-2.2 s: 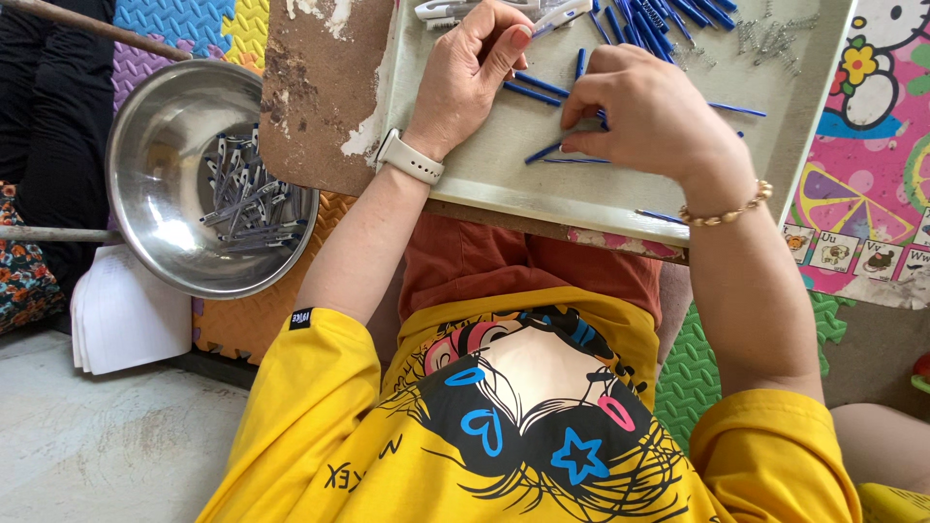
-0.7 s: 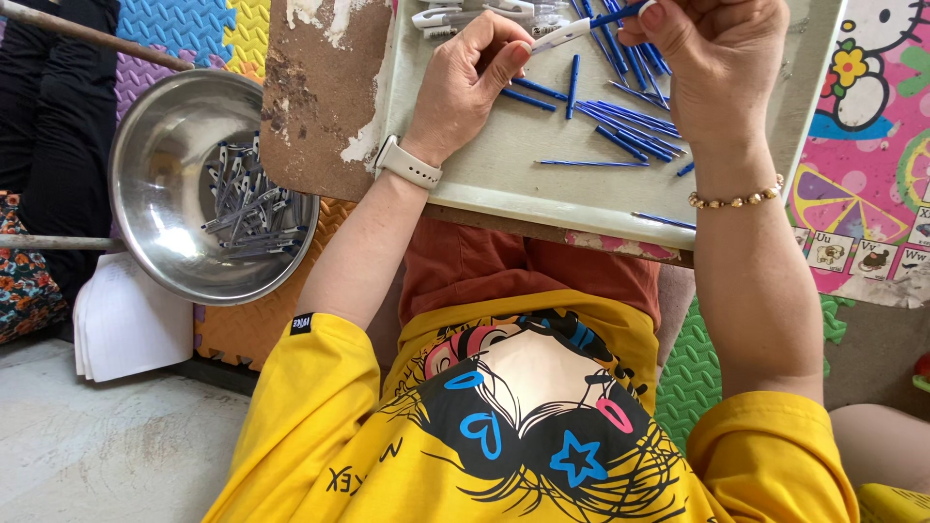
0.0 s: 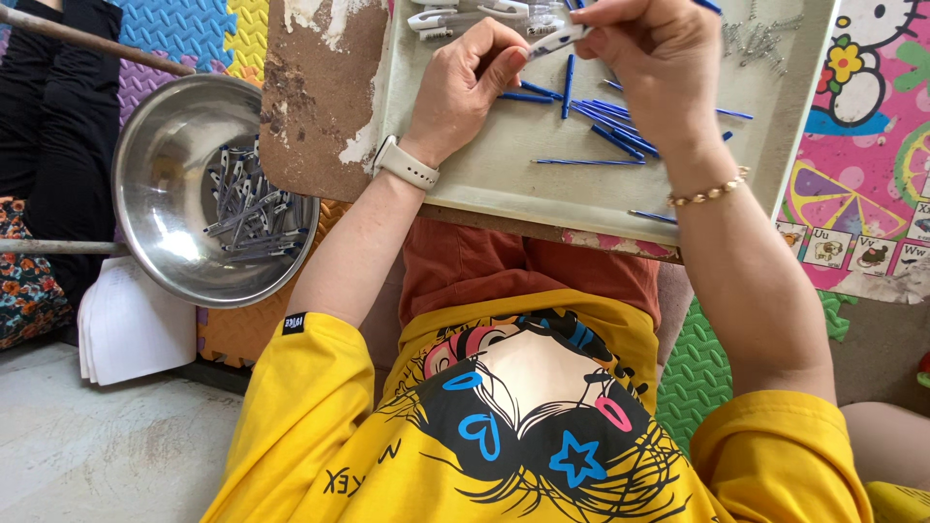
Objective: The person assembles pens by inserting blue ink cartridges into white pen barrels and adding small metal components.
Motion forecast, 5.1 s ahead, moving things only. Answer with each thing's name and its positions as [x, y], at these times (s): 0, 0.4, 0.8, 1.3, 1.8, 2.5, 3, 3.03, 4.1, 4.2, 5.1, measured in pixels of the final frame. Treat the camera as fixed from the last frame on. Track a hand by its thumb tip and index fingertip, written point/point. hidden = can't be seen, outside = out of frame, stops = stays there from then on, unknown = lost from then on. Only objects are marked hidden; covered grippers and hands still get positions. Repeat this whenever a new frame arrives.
white and clear pen barrel: [532, 52] [546, 42] [543, 49] [539, 48] [197, 186] hidden hidden hidden hidden hidden hidden
white and clear pen barrel: hidden hidden hidden hidden [479, 33] [511, 35] [537, 37] [545, 42] [541, 45] [541, 42] [547, 50]
left hand: [523, 51]/[524, 59] [529, 60]/[541, 46] [532, 63]/[538, 55] [515, 59]/[523, 51] [211, 209]/[205, 196] [486, 24]/[488, 0] [550, 40]/[542, 38] [555, 45]/[548, 42] [550, 53]/[558, 32] [549, 52]/[559, 30] [555, 58]/[567, 36]
right hand: [587, 28]/[583, 15] outside/[617, 2] outside/[614, 4] outside/[613, 5] [639, 25]/[655, 43] [628, 87]/[627, 83] [624, 98]/[629, 93] [627, 97]/[630, 94] [639, 27]/[649, 29] [637, 24]/[642, 27] [616, 26]/[608, 22]

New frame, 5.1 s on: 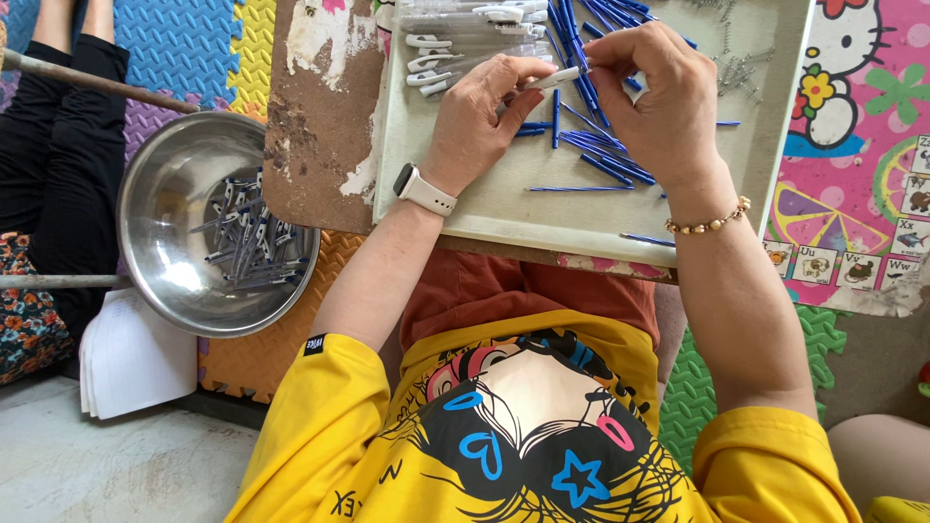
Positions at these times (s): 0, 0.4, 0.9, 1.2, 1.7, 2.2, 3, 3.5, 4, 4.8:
white and clear pen barrel: [535, 84] [540, 91] [547, 93] [544, 91] [509, 59] [529, 82] stops
left hand: [543, 91]/[553, 71] [543, 98]/[558, 69] [545, 109]/[560, 83] [541, 108]/[555, 78] [518, 73]/[521, 51] [538, 92]/[546, 69] stops
right hand: [598, 62]/[590, 58] [607, 68]/[597, 49] [601, 66]/[597, 62] [599, 59]/[592, 60] [588, 79]/[600, 62] [631, 39]/[629, 28] [581, 74]/[595, 57] [578, 77]/[593, 78] [564, 80]/[586, 76] [651, 17]/[668, 1]

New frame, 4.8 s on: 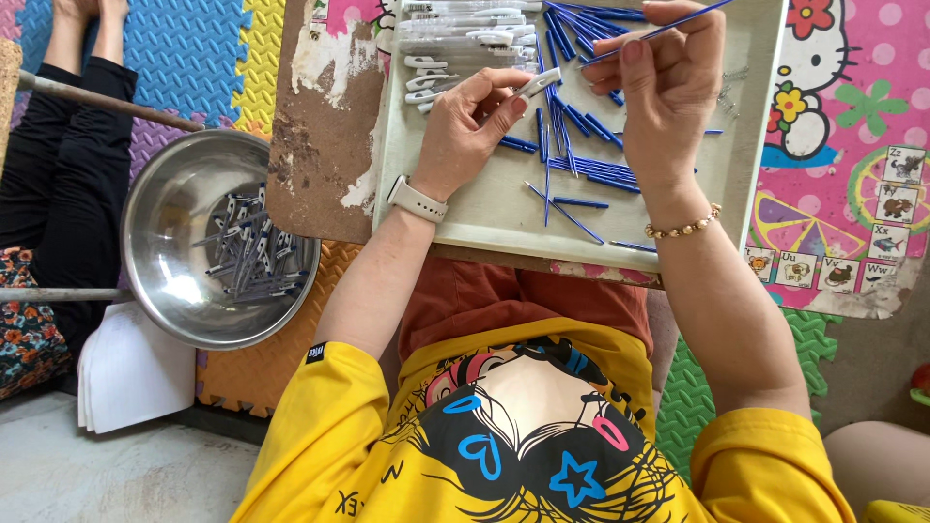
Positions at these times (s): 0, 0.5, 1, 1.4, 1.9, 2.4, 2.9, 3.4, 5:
white and clear pen barrel: [520, 94] [526, 103] [523, 101] [489, 58] [487, 60] [525, 100] [526, 104] [529, 104] [535, 102]
short blue plastic tube: [514, 142] [514, 142] [514, 142] [514, 142] [541, 102] [594, 66] [581, 76] hidden hidden
thin blue ink cartridge: [655, 32] [614, 47] [575, 73] hidden hidden hidden hidden hidden hidden
left hand: [527, 103]/[533, 84] [534, 112]/[542, 90] [532, 109]/[538, 90] [492, 76]/[497, 54] [492, 75]/[496, 59] [526, 111]/[535, 89] [529, 114]/[538, 93] [535, 114]/[543, 90] [530, 120]/[538, 118]
right hand: [632, 39]/[647, 24] [591, 57]/[652, 3] [597, 52]/[588, 49] [515, 135]/[514, 127] [554, 120]/[533, 72] [629, 46]/[633, 51] [604, 50]/[615, 61] [574, 67]/[590, 83] [615, 77]/[621, 62]

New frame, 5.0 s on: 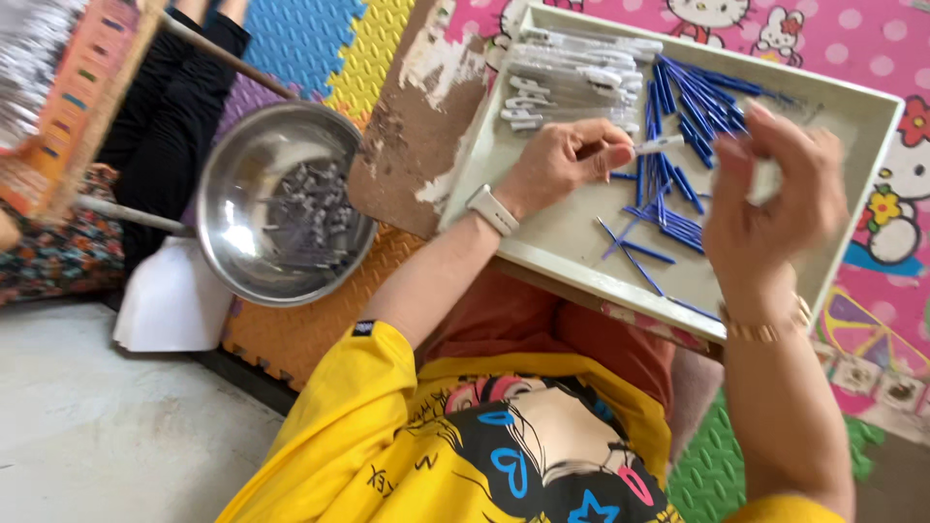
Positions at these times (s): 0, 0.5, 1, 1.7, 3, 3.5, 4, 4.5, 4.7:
white and clear pen barrel: [636, 150] [461, 160] [318, 168] hidden hidden hidden hidden hidden hidden
white and clear pen barrel: [570, 125] [570, 125] [570, 125] [603, 129] [643, 84] [663, 119] [659, 123] stops
small metal spring: hidden hidden hidden [734, 175] hidden [733, 112] [725, 117] [718, 117] hidden
left hand: [629, 166]/[633, 165] [386, 125]/[400, 119] [327, 167]/[324, 154] [581, 127]/[592, 107] [606, 104]/[619, 66] [641, 131]/[658, 114] stops

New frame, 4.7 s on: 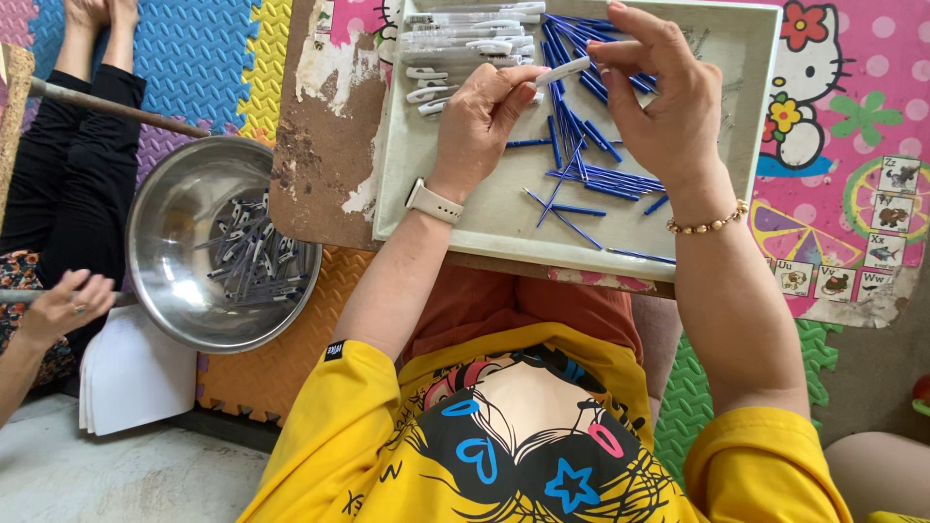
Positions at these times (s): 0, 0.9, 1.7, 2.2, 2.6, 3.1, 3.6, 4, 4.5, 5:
white and clear pen barrel: [541, 80] [505, 52] [544, 74] [546, 83] [543, 79] [527, 65] [523, 64] [524, 75] [535, 83] [540, 87]
short blue plastic tube: [527, 142] [527, 142] [527, 142] [527, 142] [527, 142] [527, 142] [563, 97] [597, 54] [622, 42] [626, 47]
thin blue ink cartridge: [561, 183] [556, 191] [619, 61] [627, 62] [598, 55] hidden hidden hidden hidden hidden
left hand: [530, 90]/[545, 73] [496, 71]/[511, 62] [530, 94]/[544, 79] [533, 96]/[548, 84] [530, 92]/[544, 82] [517, 84]/[530, 70] [516, 82]/[528, 70] [519, 89]/[534, 72] [530, 96]/[544, 83] [531, 97]/[546, 88]
right hand: [612, 65]/[612, 16] [577, 181]/[570, 164] [665, 29]/[684, 23] [662, 25]/[683, 24] [622, 47]/[640, 43] [573, 114]/[575, 97] [528, 150]/[515, 140] [594, 70]/[599, 59] [610, 48]/[650, 8] [623, 46]/[649, 25]

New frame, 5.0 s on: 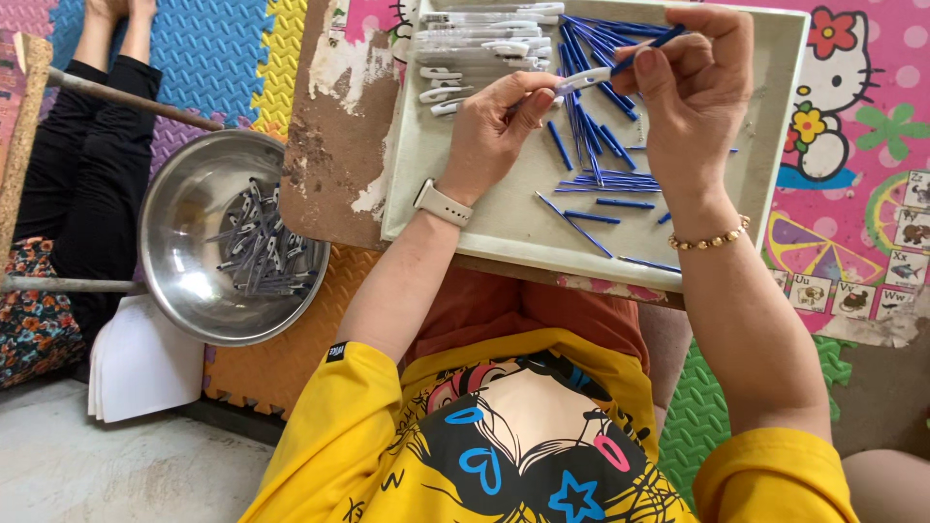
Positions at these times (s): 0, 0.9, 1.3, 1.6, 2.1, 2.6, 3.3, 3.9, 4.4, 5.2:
white and clear pen barrel: [557, 89] [561, 85] [558, 85] [558, 89] [564, 87] [562, 93] [224, 169] hidden hidden hidden
white and clear pen barrel: hidden hidden hidden hidden hidden hidden [502, 108] [502, 108] [534, 111] [526, 83]
left hand: [547, 99]/[562, 89] [552, 99]/[565, 87] [554, 100]/[562, 86] [555, 101]/[564, 87] [557, 105]/[563, 89] [559, 106]/[568, 90] [226, 180]/[227, 168] [377, 143]/[377, 129] [549, 114]/[531, 108] [524, 98]/[534, 67]
right hand: [644, 48]/[673, 27] [613, 62]/[624, 63] [621, 53]/[623, 66] [615, 56]/[617, 67] [626, 50]/[610, 70] [623, 54]/[614, 69] unknown

